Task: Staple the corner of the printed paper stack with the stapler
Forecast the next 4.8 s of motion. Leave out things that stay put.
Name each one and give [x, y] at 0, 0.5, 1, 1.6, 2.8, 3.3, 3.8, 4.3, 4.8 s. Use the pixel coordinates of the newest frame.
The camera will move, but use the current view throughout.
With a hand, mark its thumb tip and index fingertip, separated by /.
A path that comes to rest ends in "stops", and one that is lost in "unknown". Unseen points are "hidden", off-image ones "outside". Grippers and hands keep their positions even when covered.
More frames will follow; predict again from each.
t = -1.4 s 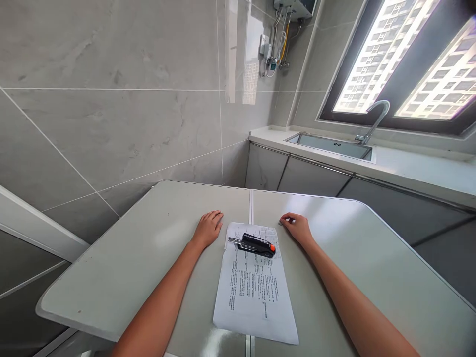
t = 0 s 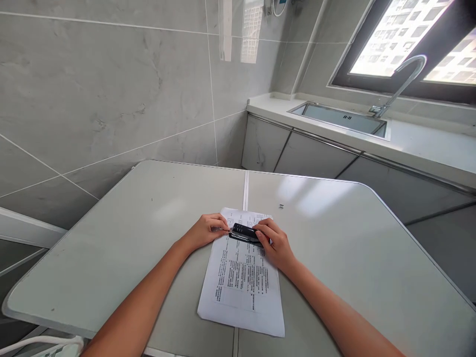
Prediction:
black stapler with orange button: [246, 234] [248, 234] [246, 253] [315, 260] [276, 249] [274, 246] [300, 237] [234, 239] [279, 254]
printed paper stack: [242, 270] [242, 270] [242, 270] [242, 270] [242, 270] [242, 270] [242, 270] [238, 265] [281, 282]
left hand: [229, 232]/[231, 234] [220, 229]/[223, 235] [230, 241]/[235, 240] [236, 249]/[245, 238] [245, 267]/[265, 258] [245, 267]/[265, 258] [247, 267]/[262, 250] [181, 194]/[180, 212] [174, 191]/[173, 208]
right hand: [259, 232]/[252, 230] [253, 239]/[250, 229] [249, 256]/[245, 247] [316, 265]/[308, 253] [283, 251]/[269, 239] [289, 257]/[264, 240] [307, 242]/[301, 228] [241, 248]/[234, 235] [282, 265]/[280, 242]

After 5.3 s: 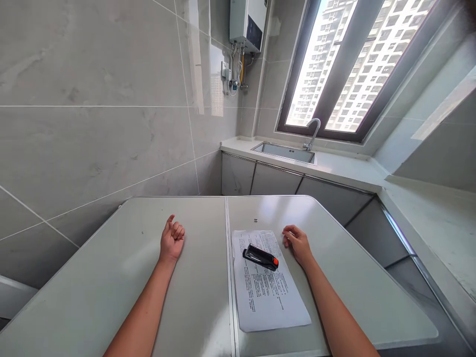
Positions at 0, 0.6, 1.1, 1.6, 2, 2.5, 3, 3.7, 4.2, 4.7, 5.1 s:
black stapler with orange button: [261, 258] [261, 258] [261, 258] [261, 258] [261, 258] [260, 257] [228, 273] [191, 259] stops
printed paper stack: [265, 279] [265, 279] [265, 279] [265, 279] [265, 279] [267, 278] [235, 299] [193, 286] stops
left hand: [176, 221]/[173, 217] [166, 223]/[172, 235] [184, 226]/[185, 221] [184, 229]/[183, 229] [183, 229]/[183, 229] [189, 228]/[189, 229] [181, 222]/[184, 224] [178, 222]/[179, 224] [179, 222]/[179, 224] [177, 222]/[174, 228] [184, 225]/[187, 226]
right hand: [283, 231]/[285, 232] [281, 234]/[282, 237] [279, 237]/[278, 238] [275, 243]/[274, 244] [274, 242]/[274, 243] [259, 264]/[256, 252] [227, 281]/[222, 269] [190, 265]/[192, 247] [256, 222]/[251, 223] [199, 218]/[194, 216] [211, 217]/[206, 215]

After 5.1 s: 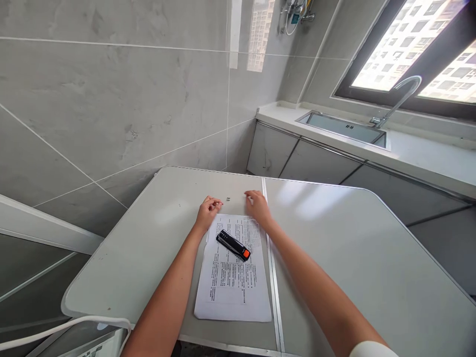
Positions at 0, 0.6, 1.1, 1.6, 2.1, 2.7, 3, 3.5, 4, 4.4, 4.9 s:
black stapler with orange button: [234, 245] [234, 245] [234, 245] [253, 245] [266, 246] [271, 229] [269, 228] [271, 228] [269, 228] [277, 226] [271, 231]
printed paper stack: [234, 266] [234, 266] [236, 263] [254, 265] [266, 268] stops
left hand: [222, 204]/[223, 206] [231, 215]/[231, 218] [227, 209]/[226, 210] [223, 204]/[224, 208] [248, 232]/[251, 233] [246, 238]/[249, 227] [253, 238]/[254, 227] [254, 233]/[254, 227] [252, 234]/[254, 227] [235, 206]/[243, 204] [240, 211]/[249, 210]
right hand: [249, 199]/[243, 195] [284, 218]/[281, 219] [258, 242]/[254, 241] [275, 243]/[272, 246] [289, 238]/[287, 241] [278, 234]/[273, 226] [275, 233]/[272, 224] [292, 225]/[287, 235] [270, 232]/[270, 221] [282, 230]/[278, 223] [269, 241]/[260, 242]

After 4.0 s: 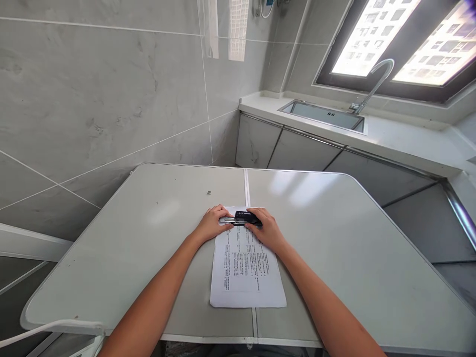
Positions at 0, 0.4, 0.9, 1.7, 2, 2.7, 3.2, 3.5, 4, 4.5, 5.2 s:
left hand: [232, 226]/[233, 219] [211, 199]/[221, 196] [218, 204]/[227, 202] [214, 200]/[219, 195] [219, 207]/[226, 201] [208, 203]/[208, 196] [205, 205]/[210, 209] [207, 206]/[211, 206] [212, 206]/[215, 207] [230, 221]/[231, 219] [232, 225]/[235, 223]
right hand: [248, 223]/[248, 211] [259, 219]/[253, 213] [246, 232]/[235, 233] [248, 225]/[249, 214] [221, 217]/[215, 215] [280, 193]/[283, 190] [286, 206]/[285, 200] [287, 209]/[284, 208] [284, 209]/[279, 208] [269, 214]/[264, 208] [269, 214]/[262, 214]

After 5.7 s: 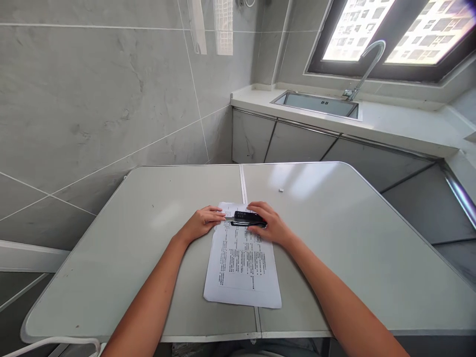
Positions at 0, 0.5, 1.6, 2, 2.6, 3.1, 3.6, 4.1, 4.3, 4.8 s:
black stapler with orange button: [249, 219] [246, 223] [278, 229] [277, 231] [276, 231] [278, 230] [269, 218] [250, 227] [279, 227] [287, 231]
printed paper stack: [242, 254] [242, 254] [242, 254] [242, 254] [242, 254] [242, 254] [242, 254] [258, 254] [286, 254] [295, 256]
left hand: [220, 221]/[227, 221] [230, 220]/[228, 220] [238, 235]/[243, 221] [238, 234]/[242, 221] [238, 235]/[242, 221] [238, 234]/[242, 220] [216, 204]/[219, 207] [163, 194]/[167, 210] [169, 193]/[170, 210] [168, 195]/[170, 212]
right hand: [251, 224]/[248, 209] [246, 228]/[240, 218] [281, 233]/[273, 221] [281, 233]/[270, 224] [282, 232]/[267, 224] [284, 234]/[269, 223] [274, 223]/[269, 208] [255, 230]/[246, 218] [281, 230]/[274, 218] [300, 221]/[293, 210]

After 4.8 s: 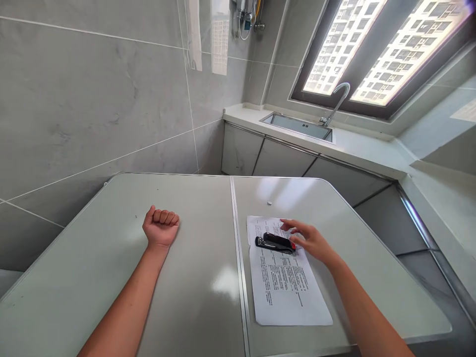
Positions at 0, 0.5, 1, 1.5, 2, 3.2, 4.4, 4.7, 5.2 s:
black stapler with orange button: [275, 244] [275, 244] [275, 246] [261, 268] [215, 264] [201, 258] stops
printed paper stack: [283, 270] [283, 270] [281, 274] [266, 294] [216, 293] [203, 285] stops
small strip of staples: [269, 203] [269, 203] [269, 203] [269, 203] [269, 203] [217, 196] [202, 197] stops
left hand: [156, 206]/[157, 224] [157, 206]/[157, 224] [158, 206]/[158, 224] [161, 206]/[160, 223] [158, 205]/[157, 224] [157, 205]/[157, 223] [161, 205]/[159, 223] [162, 205]/[159, 224] [199, 218]/[195, 223]
right hand: [288, 234]/[281, 224] [296, 215]/[303, 225] [274, 226]/[266, 220] [249, 252]/[235, 242] [208, 247]/[197, 240] [221, 198]/[215, 194] [294, 219]/[292, 218] stops

